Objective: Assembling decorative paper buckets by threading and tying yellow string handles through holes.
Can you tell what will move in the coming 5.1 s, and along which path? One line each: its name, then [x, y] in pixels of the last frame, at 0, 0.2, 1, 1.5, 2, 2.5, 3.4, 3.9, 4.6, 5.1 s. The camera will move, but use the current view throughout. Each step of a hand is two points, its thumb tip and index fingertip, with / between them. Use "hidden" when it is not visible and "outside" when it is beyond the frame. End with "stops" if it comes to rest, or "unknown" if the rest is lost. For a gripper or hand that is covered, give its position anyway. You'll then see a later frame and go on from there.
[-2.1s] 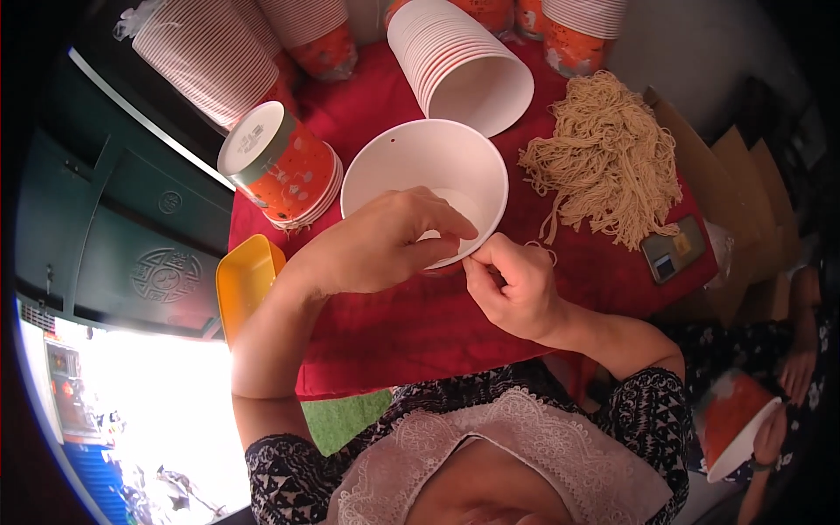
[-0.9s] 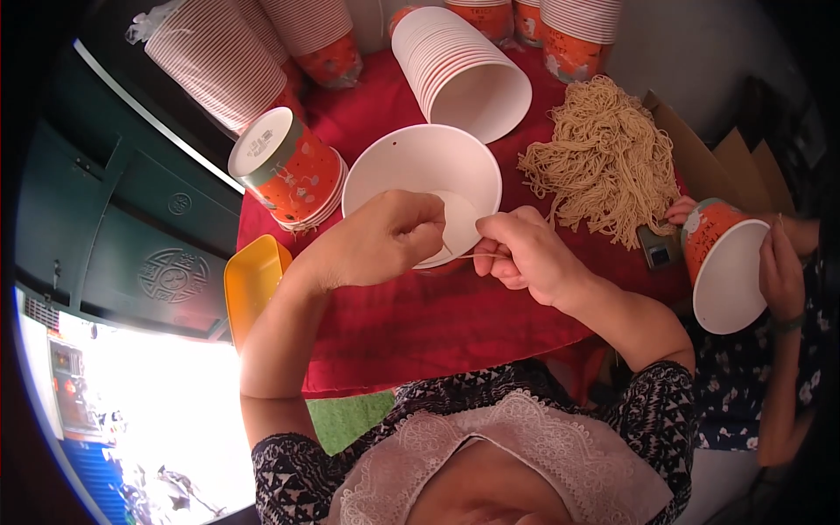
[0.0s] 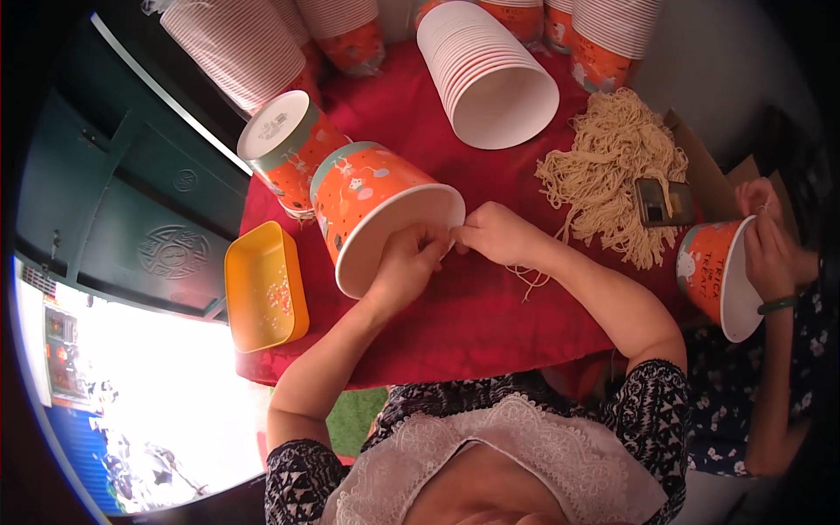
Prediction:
orange paper bucket: [383, 217] [387, 214] [393, 208] stops
yellow string: [528, 277] [533, 282] [473, 322] stops
left hand: [444, 244]/[447, 247] [442, 250]/[446, 243] [448, 257]/[448, 251] [448, 260]/[445, 257] [447, 261]/[443, 258] [443, 251]/[440, 251] [436, 253]/[445, 241] [436, 256]/[434, 242] [432, 252]/[427, 244] [431, 248]/[425, 246]
right hand: [456, 231]/[461, 248] [468, 248]/[471, 255] [469, 238]/[463, 224] [462, 247]/[456, 235] [463, 249]/[460, 239] [455, 261]/[462, 257] [461, 238]/[450, 223] [461, 239]/[444, 223] [456, 251]/[460, 244] [470, 265]/[472, 265]

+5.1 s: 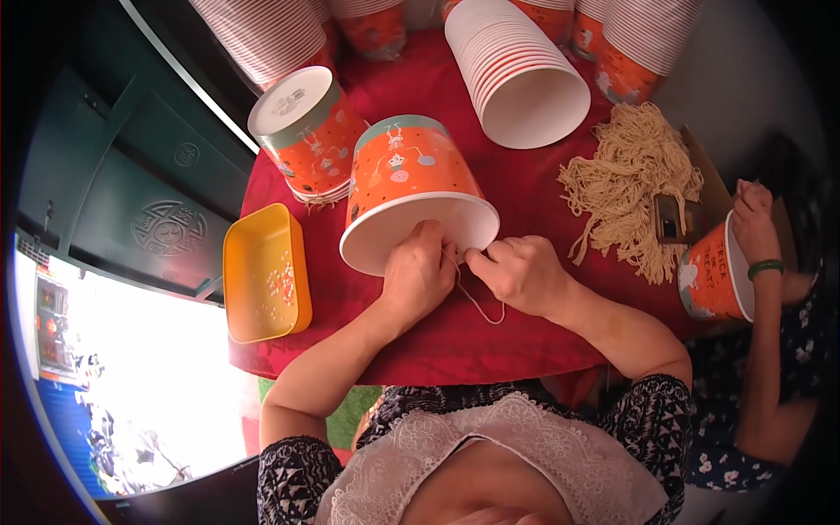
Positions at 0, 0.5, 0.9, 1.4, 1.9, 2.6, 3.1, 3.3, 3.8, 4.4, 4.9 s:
orange paper bucket: [413, 194] [396, 201] [411, 191] [410, 189] [408, 192] [399, 194] [409, 195] [409, 195] [401, 199] [405, 199] [408, 197]
yellow string: [488, 319] [486, 316] [483, 310] stops
left hand: [447, 244]/[441, 242] [435, 245]/[431, 244] [453, 248]/[450, 252] [452, 245]/[453, 243] [456, 251]/[454, 242] [448, 239]/[445, 243] [458, 241]/[458, 248] [458, 240]/[459, 249] [457, 232]/[458, 242] stops
right hand: [486, 265]/[489, 265] [481, 264]/[488, 262] [479, 259]/[484, 256] [483, 252]/[483, 252] [474, 242]/[479, 238] [491, 235]/[497, 237] [479, 251]/[484, 235] [479, 249]/[481, 235] [477, 252]/[467, 227] [476, 254]/[472, 229] [470, 249]/[475, 234]

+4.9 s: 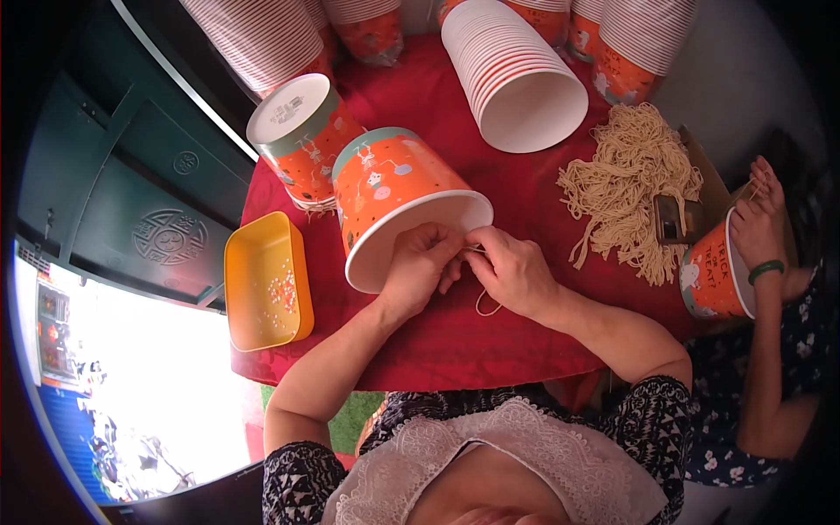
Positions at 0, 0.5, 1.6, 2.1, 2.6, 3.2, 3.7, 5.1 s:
yellow string: [483, 312] [486, 311] [486, 311] [486, 310] [486, 313] [489, 308] [495, 305] [497, 302]
left hand: [458, 235]/[462, 249] [452, 239]/[457, 242] [451, 255]/[451, 251] [450, 251]/[449, 246] [459, 261]/[455, 253] [448, 255]/[447, 254] [451, 263]/[452, 256] [455, 263]/[452, 258]
right hand: [470, 254]/[474, 240] [475, 242]/[477, 239] [473, 253]/[473, 252] [471, 245]/[468, 246] [471, 245]/[466, 247] [483, 237]/[492, 238] [494, 232]/[490, 223] [497, 243]/[495, 208]

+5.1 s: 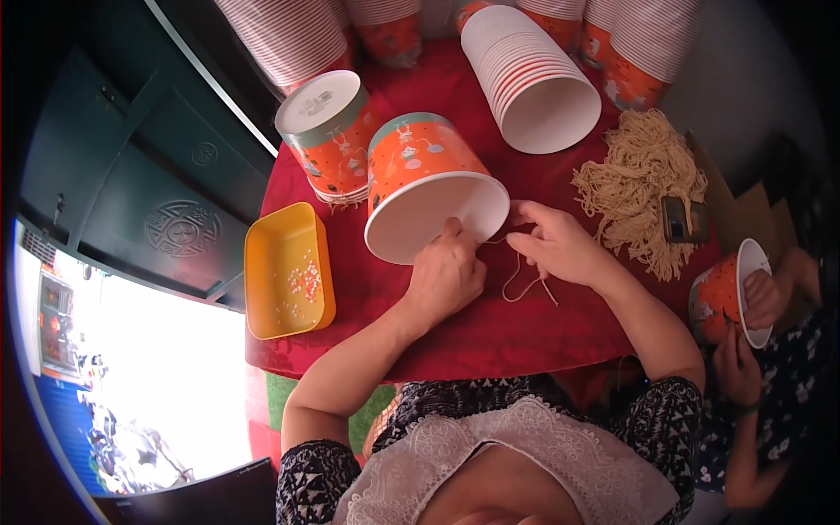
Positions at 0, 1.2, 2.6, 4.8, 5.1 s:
yellow string: [511, 297] [516, 276] [543, 171] [426, 243] [430, 246]
left hand: [470, 259]/[468, 255] [503, 310]/[485, 305] [404, 238]/[403, 240] [397, 274]/[404, 243] [418, 256]/[421, 254]
right hand: [511, 238]/[509, 207] [513, 180]/[533, 199] [611, 193]/[602, 223] [443, 245]/[442, 242] [447, 243]/[446, 240]

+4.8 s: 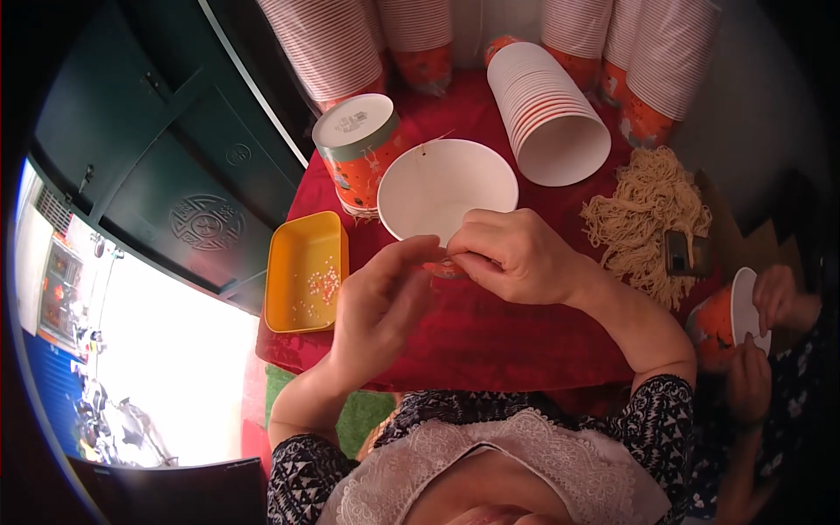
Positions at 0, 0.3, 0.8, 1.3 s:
yellow string: [444, 255] [447, 258] [498, 212] [478, 249]
left hand: [415, 279]/[424, 253] [436, 266]/[438, 265] [400, 284]/[400, 289] [453, 255]/[468, 238]
right hand: [459, 258]/[458, 254] [462, 256]/[462, 253] [522, 192]/[522, 192] [499, 222]/[496, 218]

